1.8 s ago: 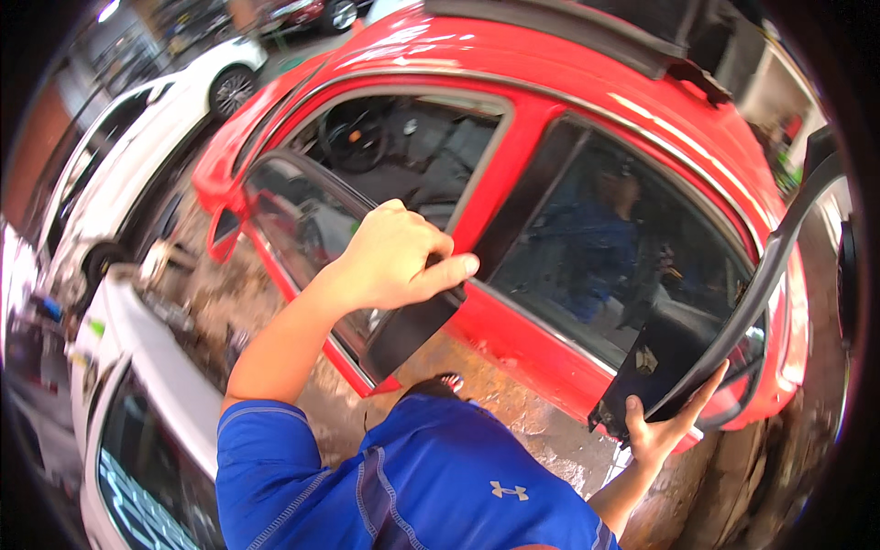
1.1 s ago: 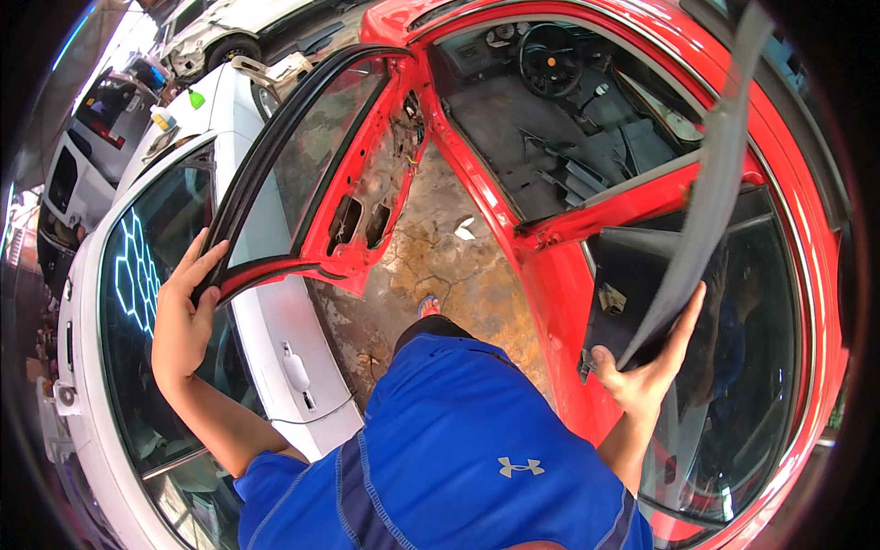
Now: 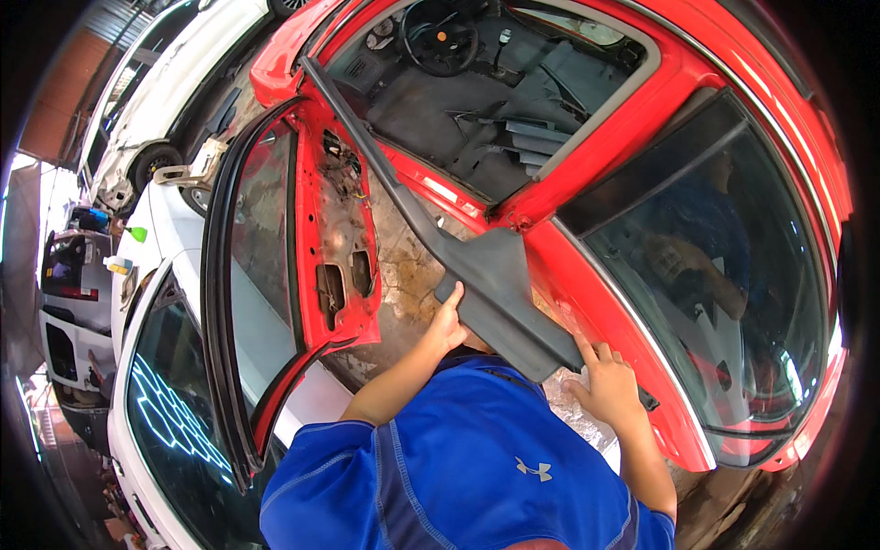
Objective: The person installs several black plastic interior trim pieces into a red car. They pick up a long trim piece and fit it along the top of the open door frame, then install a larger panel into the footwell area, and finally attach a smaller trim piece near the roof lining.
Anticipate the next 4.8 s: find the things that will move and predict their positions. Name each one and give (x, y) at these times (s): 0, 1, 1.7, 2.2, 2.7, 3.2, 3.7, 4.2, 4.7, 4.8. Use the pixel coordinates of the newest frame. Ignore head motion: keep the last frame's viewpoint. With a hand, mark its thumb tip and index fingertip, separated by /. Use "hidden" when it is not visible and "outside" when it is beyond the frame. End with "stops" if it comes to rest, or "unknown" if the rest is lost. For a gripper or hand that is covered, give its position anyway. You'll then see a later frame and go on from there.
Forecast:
dark plastic trim with wide flange and curved arm: (474, 275) (526, 164) (484, 220) (445, 176) (445, 150) (460, 89) (458, 92) (498, 121) (474, 166) (477, 170)
left hand: (459, 282)/(478, 284) (537, 98)/(479, 91) (470, 249)/(463, 245) (416, 305)/(410, 307) (460, 204)/(452, 185) (434, 194)/(425, 184) (414, 232)/(406, 225) (406, 223)/(395, 212) (424, 223)/(408, 203) (419, 218)/(405, 199)
right hand: (564, 387)/(580, 335) (778, 317)/(798, 202) (571, 363)/(577, 343) (494, 218)/(502, 216) (488, 175)/(497, 170) (517, 107)/(517, 103) (549, 70)/(537, 62) (593, 67)/(582, 66) (581, 106)/(570, 107) (583, 115)/(573, 117)

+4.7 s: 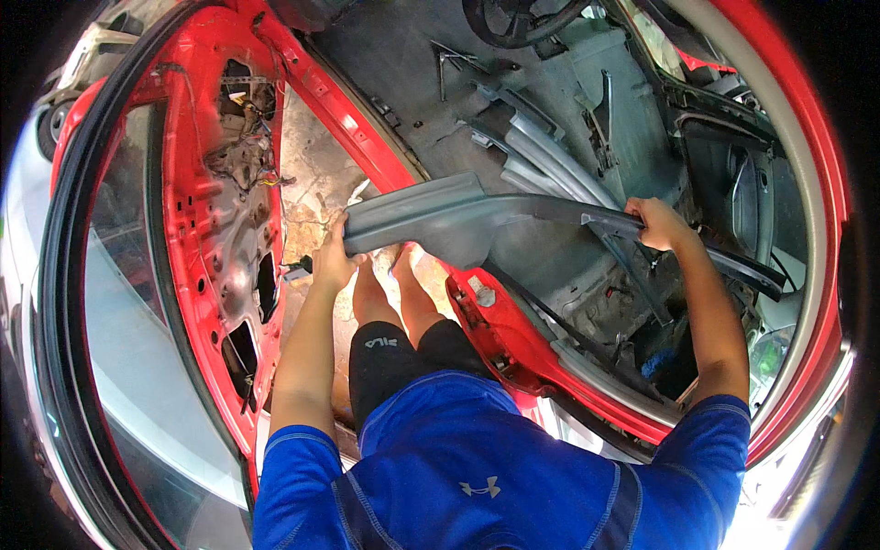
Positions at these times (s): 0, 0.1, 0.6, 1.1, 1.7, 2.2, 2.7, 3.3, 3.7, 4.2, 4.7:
dark plastic trim with wide flange and curved arm: (467, 220) (470, 228) (485, 206) (482, 227) (404, 265) (412, 291) (359, 357) (356, 350) (363, 305) (379, 334) (462, 261)
left hand: (363, 255)/(342, 213) (355, 244)/(339, 208) (369, 196)/(352, 154) (372, 244)/(362, 236) (315, 338)/(311, 341) (316, 356)/(311, 365) (302, 409)/(304, 418) (299, 412)/(299, 420) (293, 388)/(287, 396) (309, 353)/(306, 355) (353, 343)/(346, 333)
right hand: (644, 233)/(630, 216) (638, 245)/(623, 227) (653, 260)/(638, 232) (653, 245)/(641, 221) (591, 168)/(593, 145) (586, 176)/(592, 150) (457, 215)/(451, 191) (398, 251)/(398, 235) (439, 261)/(437, 239) (477, 267)/(484, 249) (644, 248)/(669, 234)

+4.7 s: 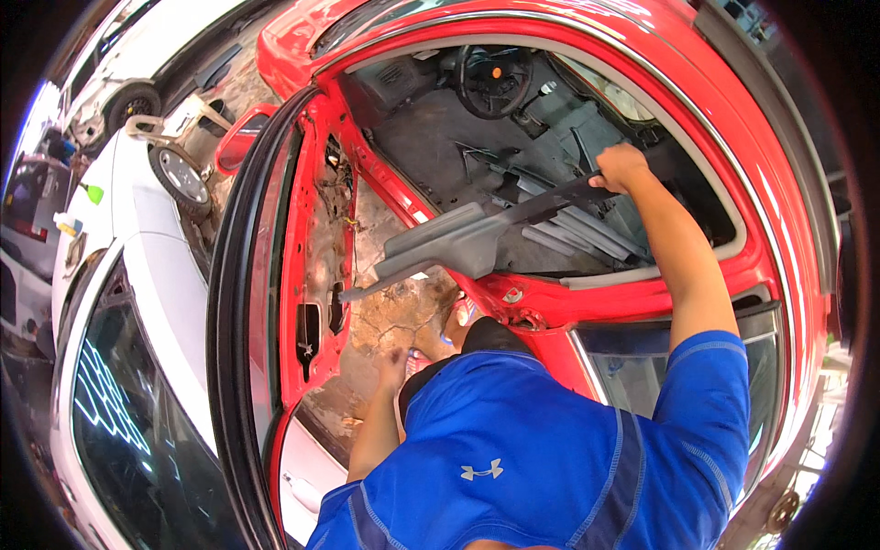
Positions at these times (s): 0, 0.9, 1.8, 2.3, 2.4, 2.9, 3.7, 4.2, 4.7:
dark plastic trim with wide flange and curved arm: (481, 234) (500, 190) (488, 229) (466, 230) (470, 224) (521, 235) (523, 256) (556, 261) (608, 316)
left hand: (405, 351)/(400, 350) (448, 382)/(427, 381) (448, 351)/(422, 343) (437, 348)/(414, 344) (436, 349)/(414, 346) (427, 348)/(407, 341) (453, 219)/(453, 199) (492, 226)/(484, 227) (550, 275)/(539, 277)
right hand: (595, 186)/(612, 174) (592, 217)/(610, 219) (571, 287)/(584, 292) (545, 280)/(561, 283) (546, 278)/(562, 282) (598, 278)/(614, 285) (609, 314)/(612, 312) (636, 332)/(642, 330) (658, 351)/(663, 346)

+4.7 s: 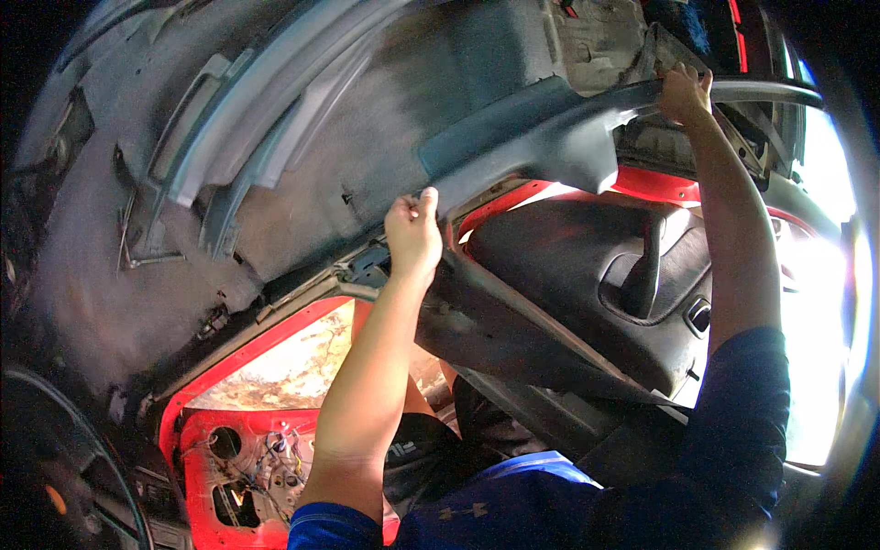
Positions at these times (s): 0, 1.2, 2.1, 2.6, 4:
dark plastic trim with wide flange and curved arm: (577, 131) (600, 139) (589, 139) (590, 139) (596, 129)
left hand: (429, 189)/(423, 215) (520, 182)/(514, 190) (352, 87)/(356, 50) (288, 86)/(308, 22) (302, 73)/(293, 11)
right hand: (671, 95)/(665, 70) (619, 170)/(633, 156) (528, 162)/(530, 175) (525, 146)/(559, 174) (531, 201)/(570, 171)

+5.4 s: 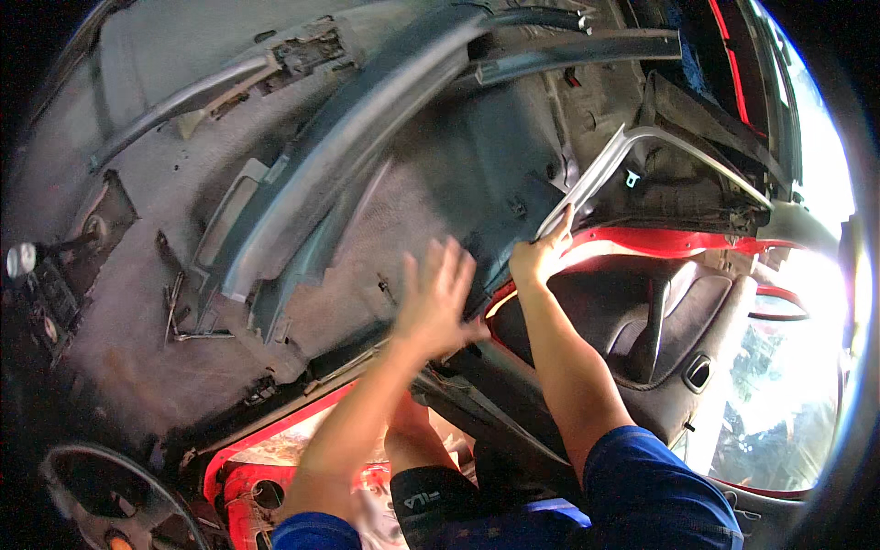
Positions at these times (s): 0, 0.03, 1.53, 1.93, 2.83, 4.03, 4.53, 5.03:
dark plastic trim with wide flange and curved arm: (608, 158) (608, 148) (232, 81) stops
dark plastic trim with wide flange and narrow arm: (337, 220) (337, 220) (344, 210) (360, 192) (448, 234) (518, 249) (522, 258) (524, 244)
long gray plastic sill trim: (344, 144) (344, 144) (316, 168) (305, 166) (334, 157) stops
left hand: (474, 318)/(457, 247) (489, 343)/(476, 274) (247, 283)/(221, 247) (245, 271)/(219, 269) (310, 357)/(307, 334) (414, 334)/(415, 316) (447, 321)/(427, 293) (437, 293)/(414, 266)
right hand: (529, 243)/(575, 206) (522, 238)/(570, 201) (319, 224)/(354, 212) (371, 171)/(367, 192) (470, 281)/(440, 279) (557, 220)/(581, 241) (565, 223)/(567, 238) (550, 234)/(565, 246)

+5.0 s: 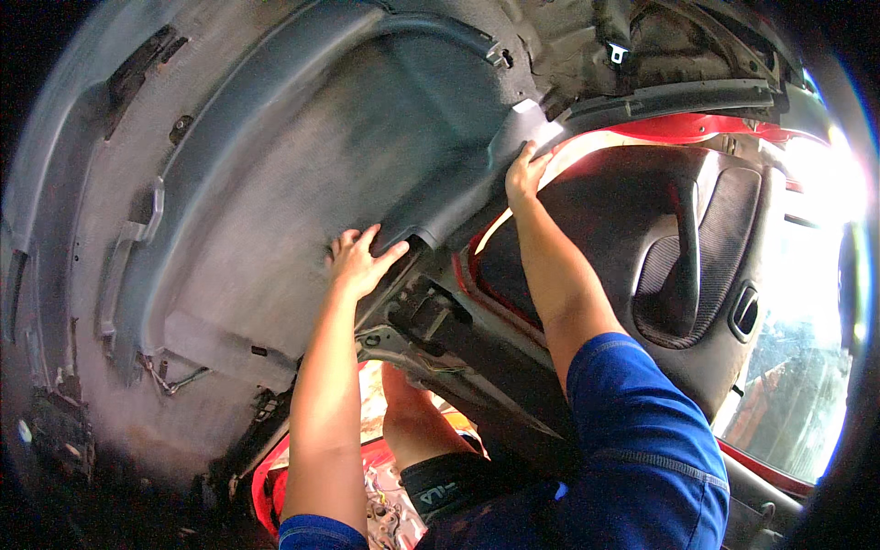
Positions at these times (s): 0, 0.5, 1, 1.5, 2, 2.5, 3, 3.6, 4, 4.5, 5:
dark plastic trim with wide flange and narrow arm: (502, 158) (511, 167) (518, 157) (510, 167) (506, 169) (491, 178) (499, 179) (517, 147) (519, 159) stops
left hand: (405, 251)/(372, 223) (440, 254)/(403, 228) (436, 238)/(416, 215) (402, 246)/(391, 231) (288, 350)/(278, 349) (298, 355)/(298, 354) stops
right hand: (531, 140)/(555, 149) (494, 143)/(555, 147) (486, 165)/(548, 164) (407, 218)/(406, 189) (410, 236)/(409, 213) (393, 244)/(385, 230) (401, 255)/(388, 239) (513, 117)/(570, 105) (536, 122)/(576, 123) (494, 152)/(554, 159) (493, 159)/(549, 152)

